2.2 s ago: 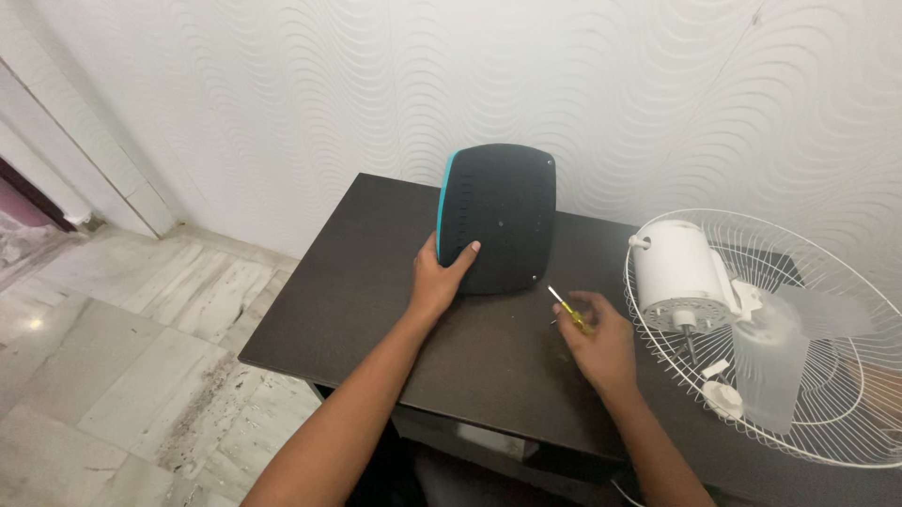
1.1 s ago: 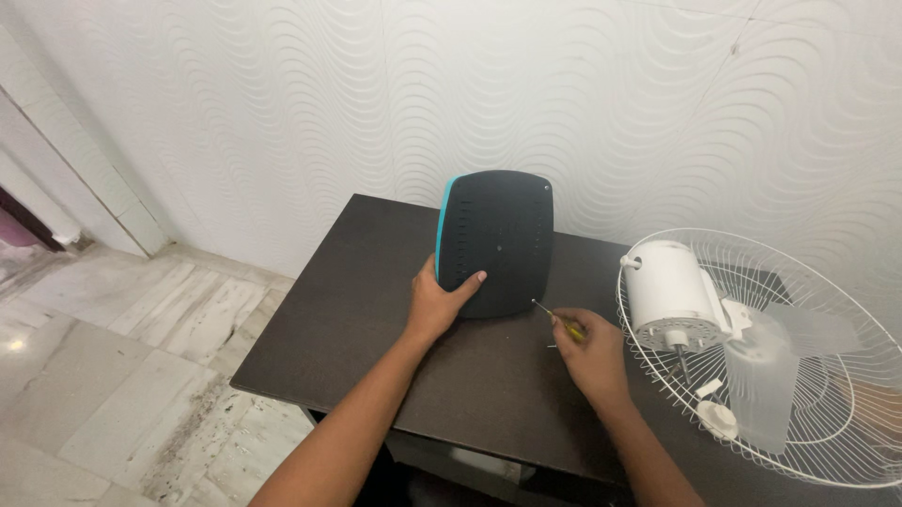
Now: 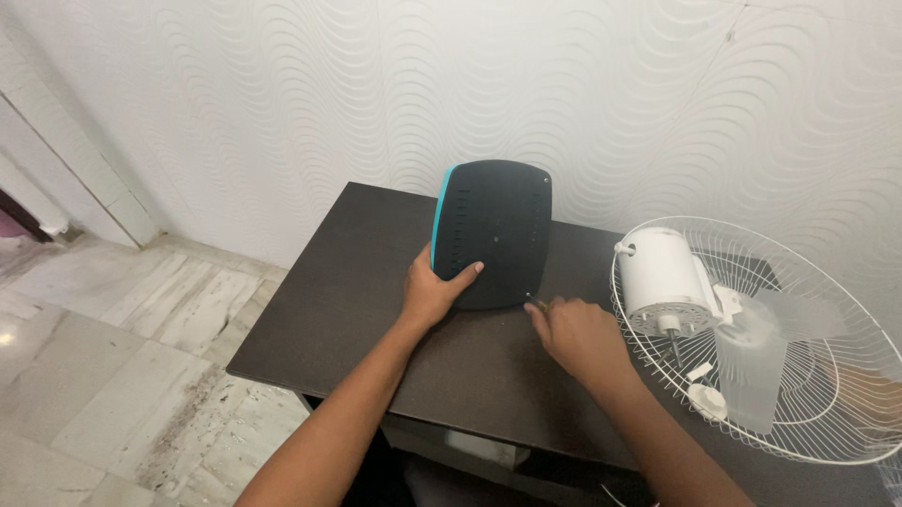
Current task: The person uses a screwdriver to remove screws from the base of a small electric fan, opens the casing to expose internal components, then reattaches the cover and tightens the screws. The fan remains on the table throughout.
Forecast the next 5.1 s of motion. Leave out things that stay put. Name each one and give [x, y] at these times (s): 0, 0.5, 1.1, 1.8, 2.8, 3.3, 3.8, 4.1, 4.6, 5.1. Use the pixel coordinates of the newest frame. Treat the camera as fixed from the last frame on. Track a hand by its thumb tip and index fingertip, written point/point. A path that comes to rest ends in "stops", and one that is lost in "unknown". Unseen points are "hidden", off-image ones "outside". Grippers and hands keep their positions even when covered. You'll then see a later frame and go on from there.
yellow-handled screwdriver: [543, 306] [549, 303] [545, 302] [548, 306] [549, 305] [551, 309] [552, 313] [557, 319] [538, 304] [578, 306]
small silver screw: [528, 293] [528, 292] [528, 295] [528, 295] [529, 296] [528, 296] [527, 296] [529, 297] [528, 304] [557, 309]
right hand: [533, 310]/[561, 324] [557, 321]/[549, 299] [544, 319]/[553, 300] [543, 309]/[552, 305] [548, 309]/[564, 326] [552, 311]/[560, 305] [551, 313]/[557, 304] [558, 325]/[562, 314] [529, 305]/[535, 299] [561, 310]/[560, 294]

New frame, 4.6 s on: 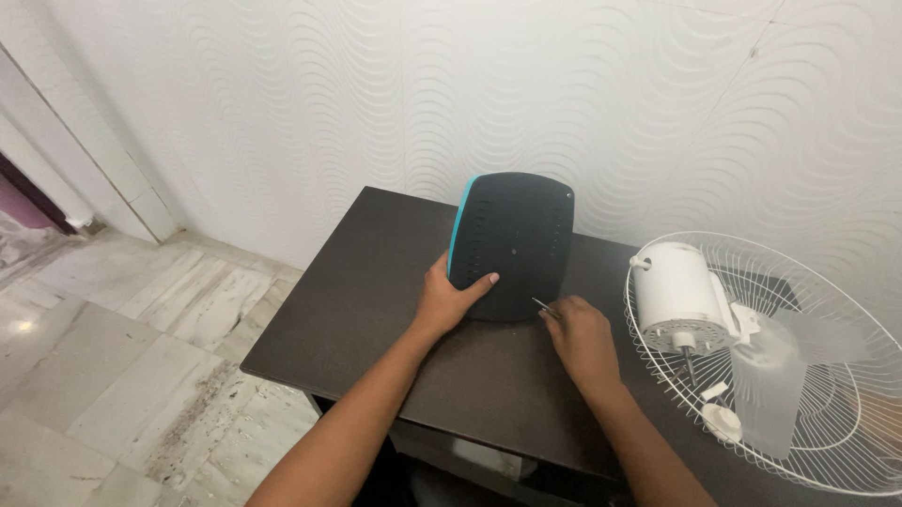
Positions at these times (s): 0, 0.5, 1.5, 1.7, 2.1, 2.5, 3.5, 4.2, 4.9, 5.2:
teal fan base housing: [457, 234] [455, 229] [466, 205] [466, 206] [451, 194] [468, 192] [463, 192] stops
black base cover plate: [512, 248] [512, 244] [481, 260] [486, 259] [496, 237] [519, 228] stops
yellow-handled screwdriver: [552, 313] [593, 317] [585, 325] [604, 322] [595, 314] [563, 312] [549, 320] stops
small silver screw: [543, 313] [572, 319] [562, 330] [562, 330] [562, 330] hidden hidden hidden hidden hidden
small silver screw: [568, 194] [568, 194] [543, 283] [543, 285] [506, 308] [534, 293] [530, 292] stops
left hand: [494, 277]/[477, 257] [493, 271]/[478, 255] [449, 278]/[424, 250] [459, 303]/[437, 270] [466, 243]/[447, 229] [511, 260]/[487, 242] [509, 255]/[478, 241] stops
right hand: [543, 313]/[549, 308] [576, 320]/[575, 304] [576, 338]/[573, 309] [597, 333]/[598, 298] [585, 323]/[590, 294] [560, 319]/[564, 303] [546, 326]/[547, 306] [544, 327]/[548, 309] [543, 324]/[549, 311] [545, 323]/[559, 344]

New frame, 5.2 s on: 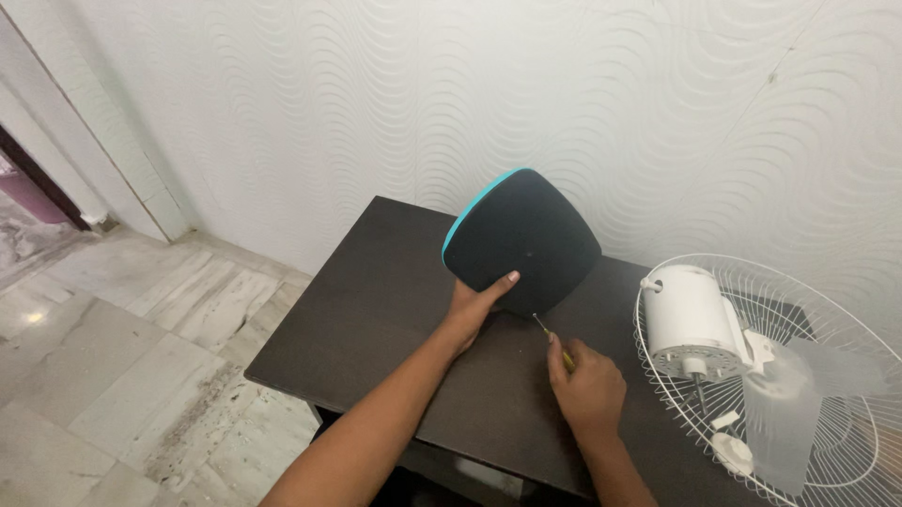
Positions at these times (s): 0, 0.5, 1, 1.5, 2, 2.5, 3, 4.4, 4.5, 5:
right hand: [552, 342]/[566, 364] [550, 346]/[561, 350] [552, 354]/[554, 340] [544, 353]/[558, 336] [547, 346]/[560, 344] [549, 348]/[554, 336] [550, 349]/[567, 328] [560, 351]/[555, 335] [551, 351]/[557, 335] [552, 350]/[549, 333]

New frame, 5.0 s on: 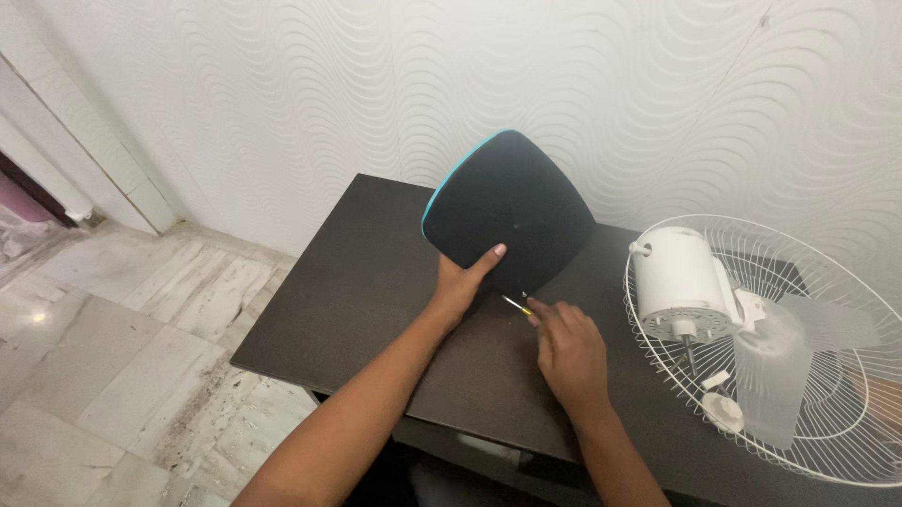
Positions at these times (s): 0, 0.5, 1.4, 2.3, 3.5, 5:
teal fan base housing: [454, 169] [475, 177] [450, 175] [478, 191] [479, 247] [457, 265]
black base cover plate: [510, 214] [528, 226] [497, 212] [519, 230] [499, 305] [462, 324]
yellow-handled screwdriver: [527, 311] [540, 322] [593, 309] [586, 304] [573, 287] [553, 276]
small silver screw: [524, 293] [539, 308] hidden hidden [570, 318] [570, 318]
left hand: [500, 248]/[470, 228] [518, 263]/[504, 237] [487, 239]/[471, 236] [500, 243]/[473, 231] [459, 236]/[453, 222] [343, 215]/[403, 212]
right hand: [536, 321]/[533, 304] [536, 319]/[546, 311] [586, 305]/[585, 292] [576, 301]/[576, 289] [534, 282]/[544, 246] [527, 275]/[532, 264]

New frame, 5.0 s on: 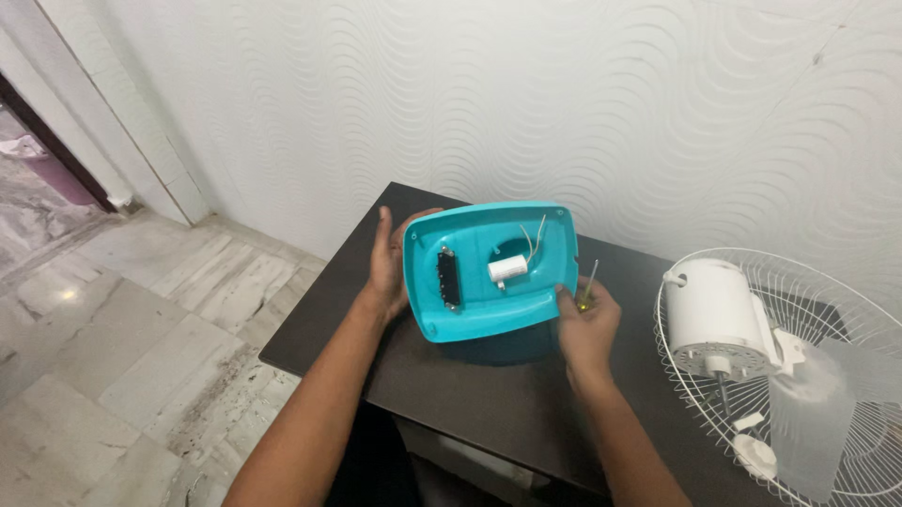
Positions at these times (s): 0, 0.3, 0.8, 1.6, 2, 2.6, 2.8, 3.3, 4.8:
teal fan base housing: [490, 272] [512, 249] [517, 247] [532, 251] [534, 252] [531, 249] [530, 248] [530, 256] [535, 224]
yellow-handled screwdriver: [586, 292] [611, 275] [549, 323] [542, 324] [533, 311] [538, 314] [541, 309] [542, 333] [551, 342]
left hand: [384, 213]/[440, 215] [477, 261]/[459, 227] [493, 267]/[473, 240] [508, 288]/[483, 236] [509, 276]/[507, 269] [507, 272]/[498, 274] [507, 273]/[499, 270] [492, 256]/[491, 244] [482, 227]/[488, 218]
right hand: [560, 288]/[566, 277] [582, 267]/[592, 258] [542, 328]/[540, 305] [538, 326]/[535, 307] [526, 329]/[532, 308] [529, 313]/[531, 308] [529, 302]/[529, 301] [532, 335]/[542, 333] [546, 348]/[551, 333]

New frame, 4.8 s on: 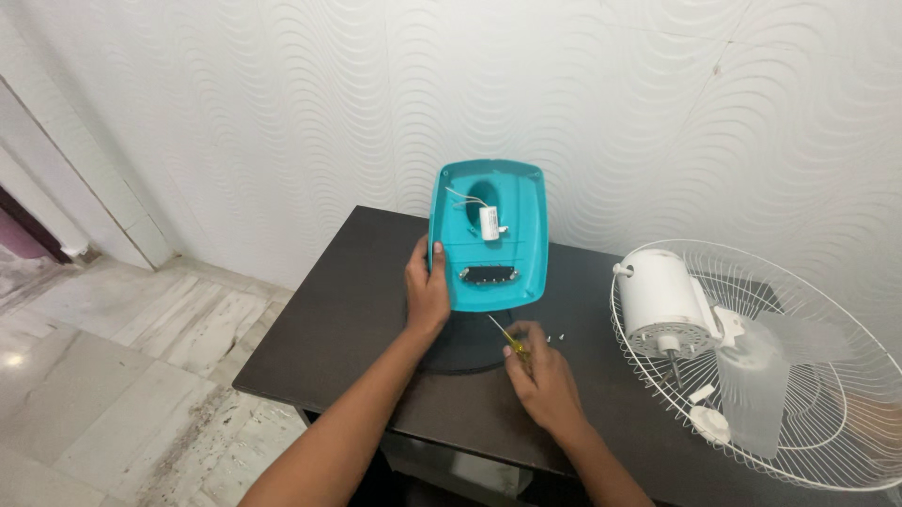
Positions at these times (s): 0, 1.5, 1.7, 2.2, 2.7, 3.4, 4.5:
teal fan base housing: [488, 235] [485, 250] [482, 251] [473, 261] stops
yellow-handled screwdriver: [513, 344] [514, 310] [512, 307] [516, 274] [515, 272] [504, 267] [505, 271]
left hand: [438, 243]/[444, 235] [490, 277]/[488, 235] [484, 260]/[487, 221] [479, 269]/[483, 252] [485, 272]/[485, 253] [488, 274]/[488, 256] [494, 274]/[491, 259]
right hand: [509, 350]/[512, 336] [512, 317]/[509, 297] [513, 318]/[510, 298] [515, 284]/[514, 268] [517, 275]/[512, 264] [500, 270]/[512, 276] [507, 277]/[519, 279]

